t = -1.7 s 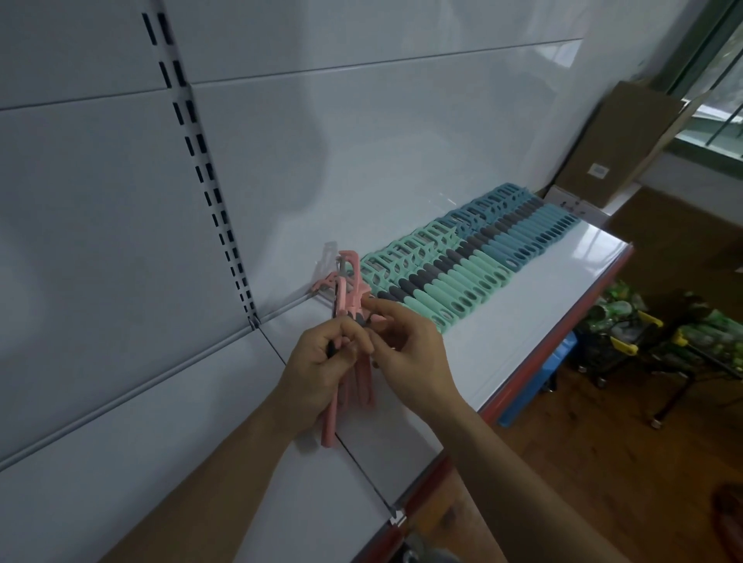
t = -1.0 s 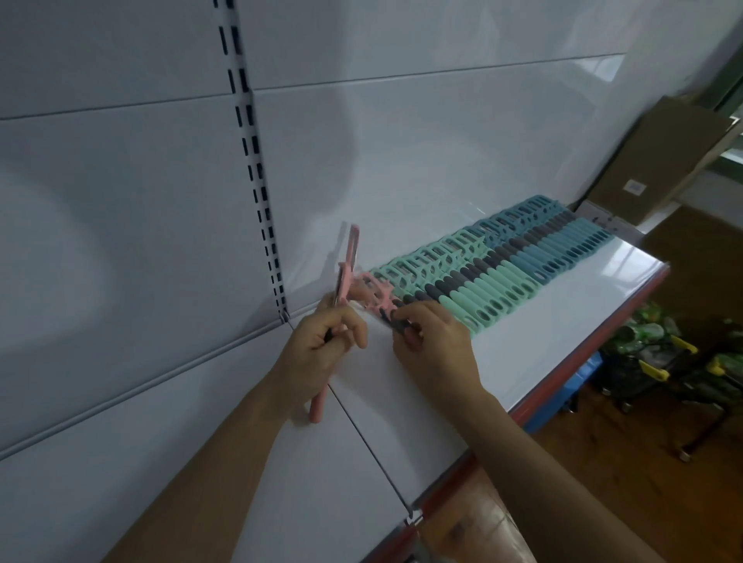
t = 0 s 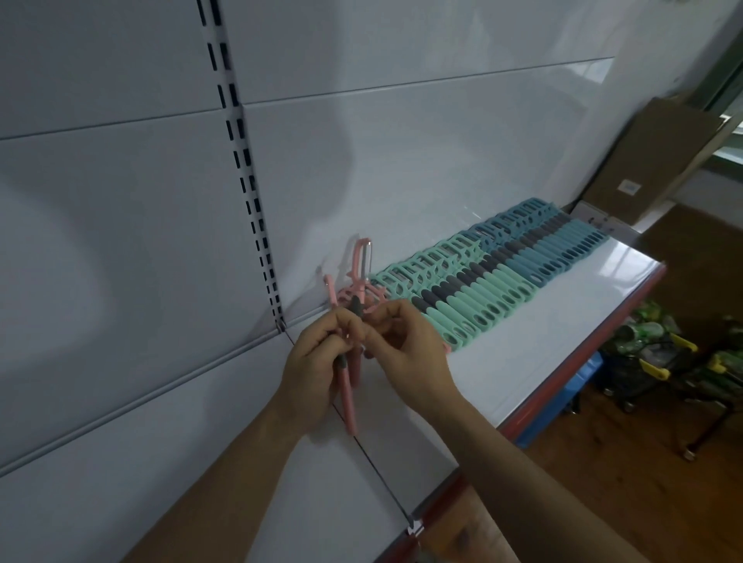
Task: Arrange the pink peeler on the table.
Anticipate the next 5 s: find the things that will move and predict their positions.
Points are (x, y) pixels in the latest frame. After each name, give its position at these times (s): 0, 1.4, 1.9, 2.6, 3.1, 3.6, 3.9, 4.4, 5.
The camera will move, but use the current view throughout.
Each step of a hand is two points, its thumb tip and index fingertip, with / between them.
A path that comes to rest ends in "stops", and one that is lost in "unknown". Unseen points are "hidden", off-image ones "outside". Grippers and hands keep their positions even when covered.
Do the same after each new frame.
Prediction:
pink peeler: (355, 309) (369, 335) (368, 335) (367, 334) (367, 334) (367, 334) (367, 334) (367, 334) hidden
pink peeler: (341, 358) (339, 342) (372, 336) (356, 346) (353, 341) (355, 340) (355, 340) (355, 340) hidden
left hand: (349, 343)/(360, 344) (332, 322)/(320, 286) (322, 310)/(328, 293) (341, 335)/(333, 324) (361, 342)/(332, 306) (368, 345)/(330, 310) (350, 363)/(317, 325) outside unknown
right hand: (358, 326)/(373, 325) (379, 336)/(376, 329) (386, 352)/(385, 338) (366, 353)/(362, 343) (419, 358)/(414, 350) (414, 363)/(407, 357) (426, 366)/(424, 351) (191, 510)/(184, 455) unknown

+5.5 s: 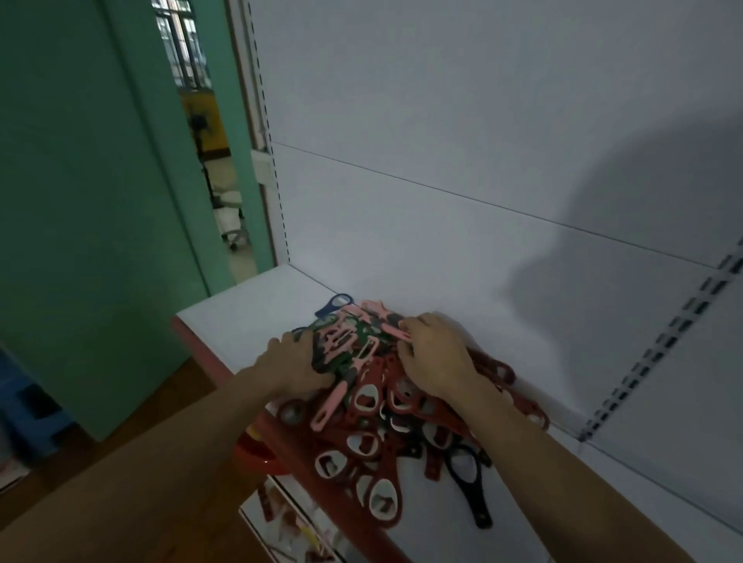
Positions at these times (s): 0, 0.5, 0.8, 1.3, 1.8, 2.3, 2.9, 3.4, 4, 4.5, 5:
pink peeler: hidden hidden hidden hidden hidden hidden hidden (348, 326) (346, 281) (512, 370) hidden
pink peeler: (333, 346) (320, 337) (317, 322) (324, 293) (299, 276) (287, 282) (315, 306) (309, 299) (333, 292) (484, 379) outside
left hand: (338, 379)/(307, 335) (327, 342)/(315, 340) (333, 332)/(331, 335) (339, 271)/(352, 280) (319, 270)/(330, 270) (296, 266)/(309, 271) (328, 306)/(334, 296) (326, 295)/(332, 295) (348, 299)/(351, 292) (518, 400)/(536, 403) outside
right hand: (401, 339)/(403, 329) (390, 326)/(392, 317) (382, 315)/(390, 308) (346, 280)/(348, 282) (333, 279)/(323, 271) (321, 293)/(317, 287) (338, 345)/(354, 340) (350, 302)/(357, 301) (433, 348)/(431, 342) (502, 402)/(507, 418) unknown

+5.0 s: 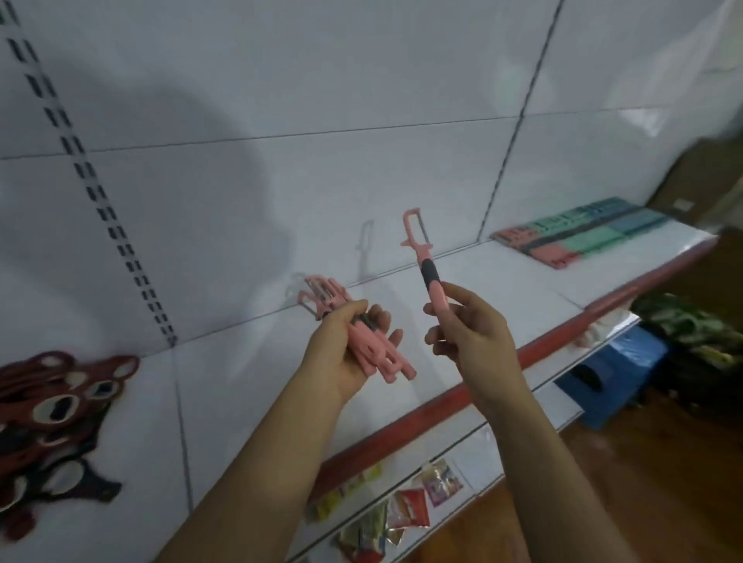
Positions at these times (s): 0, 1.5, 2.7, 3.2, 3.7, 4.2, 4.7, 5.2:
pink peeler: (430, 274) (520, 250) hidden (524, 243) stops
pink peeler: hidden (511, 251) (519, 250) (518, 249) (521, 245) (524, 239) stops
pink peeler: hidden hidden hidden (501, 250) (532, 241) (515, 251) (517, 251) (518, 245)
pink peeler: (348, 323) (492, 248) (490, 248) (490, 248) (488, 250) (490, 243) (486, 248) (485, 249)
left hand: (375, 309)/(375, 309) (509, 248)/(512, 249) (505, 242)/(504, 243) (507, 244)/(506, 244) (502, 246)/(507, 240) (508, 241)/(508, 244) (500, 246)/(506, 241) (502, 247)/(506, 244)
right hand: (440, 295)/(435, 289) (529, 253)/(525, 252) (524, 255)/(521, 250) (524, 251)/(519, 247) (526, 253)/(533, 245) (519, 259)/(514, 252) (525, 256)/(520, 251) (527, 251)/(530, 248)

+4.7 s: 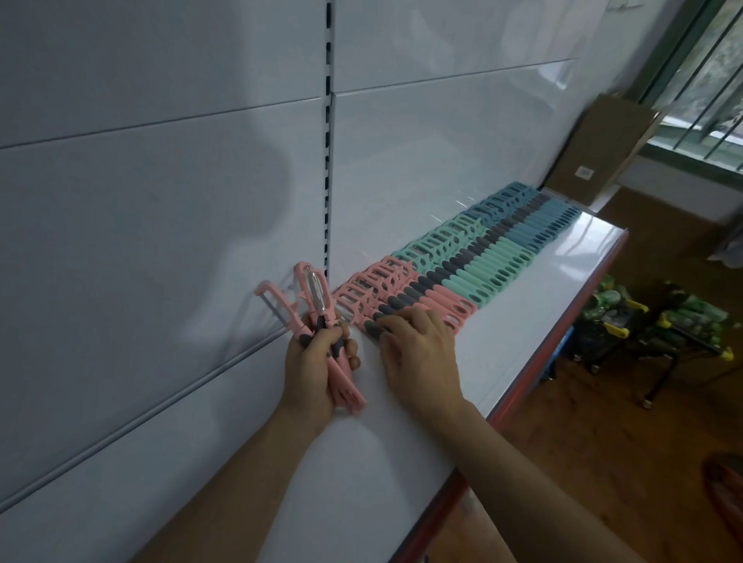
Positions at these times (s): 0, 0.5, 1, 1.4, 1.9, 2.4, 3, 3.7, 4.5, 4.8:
pink peeler: hidden (346, 339) (384, 320) (362, 337) stops
pink peeler: hidden (329, 328) (299, 323) (298, 326) (303, 325) (390, 322) (350, 349) stops
pink peeler: (316, 341) (317, 340) (292, 338) (290, 341) (295, 341) (295, 348) (293, 352) (345, 338) (336, 357) (338, 362)
left hand: (343, 330)/(346, 328) (347, 328)/(349, 329) (309, 319)/(327, 318) (308, 332)/(321, 323) (315, 326)/(329, 324) (312, 327)/(329, 324) (287, 323)/(299, 337) (332, 323)/(342, 342) (295, 343)/(284, 352) (303, 343)/(293, 350)
right hand: (387, 334)/(381, 322) (386, 335)/(391, 326) (388, 332)/(386, 306) (368, 341)/(362, 335) (373, 352)/(371, 341) (387, 339)/(393, 325) (357, 353)/(355, 351) (353, 345)/(357, 337) (349, 381)/(344, 361) (360, 363)/(364, 355)

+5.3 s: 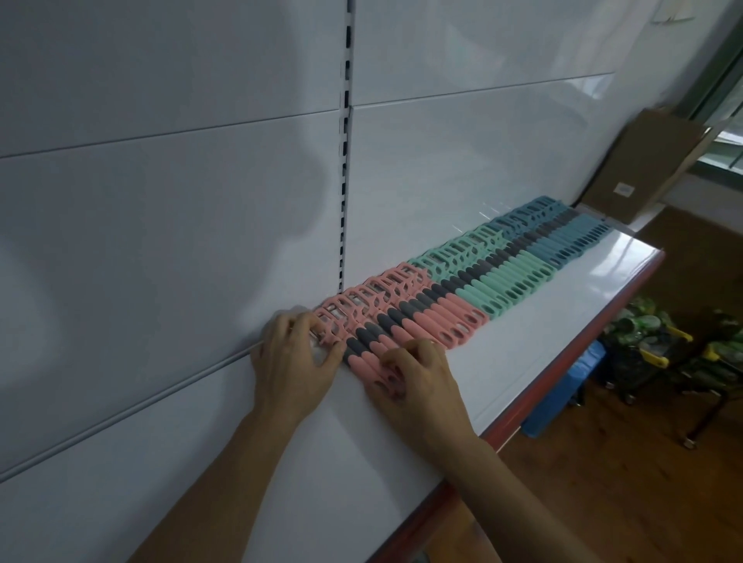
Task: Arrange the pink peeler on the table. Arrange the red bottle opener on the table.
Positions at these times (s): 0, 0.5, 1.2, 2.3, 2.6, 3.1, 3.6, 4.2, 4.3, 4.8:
left hand: (340, 345)/(324, 338) (332, 342)/(320, 339) (303, 390)/(293, 368) unknown

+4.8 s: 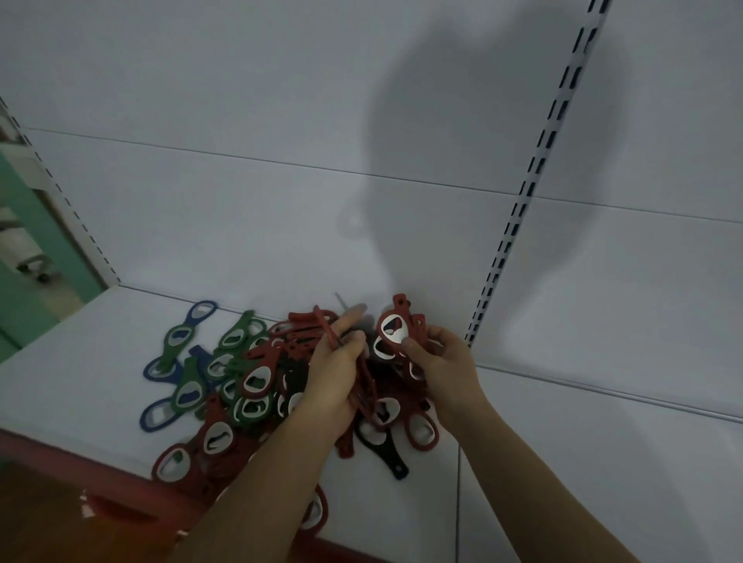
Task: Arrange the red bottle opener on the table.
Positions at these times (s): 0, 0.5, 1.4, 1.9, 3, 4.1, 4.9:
bunch of red bottle openers: (346, 354) (343, 362) (353, 353) (349, 344) (377, 366) (315, 366) (193, 323)
red bottle opener: (398, 332) (385, 347) (367, 368) (362, 354) hidden hidden hidden
red bottle opener: hidden hidden (440, 375) (440, 375) (460, 375) (403, 370) hidden
left hand: (364, 340)/(371, 310) (360, 323)/(362, 318) (358, 328)/(362, 294) (358, 320)/(376, 306) (402, 347)/(408, 348) (343, 347)/(343, 344) (218, 303)/(220, 307)
right hand: (400, 340)/(404, 332) (394, 354)/(389, 342) (392, 375)/(383, 365) (359, 346)/(365, 325) (449, 361)/(428, 345) (401, 393)/(403, 376) (304, 358)/(288, 326)

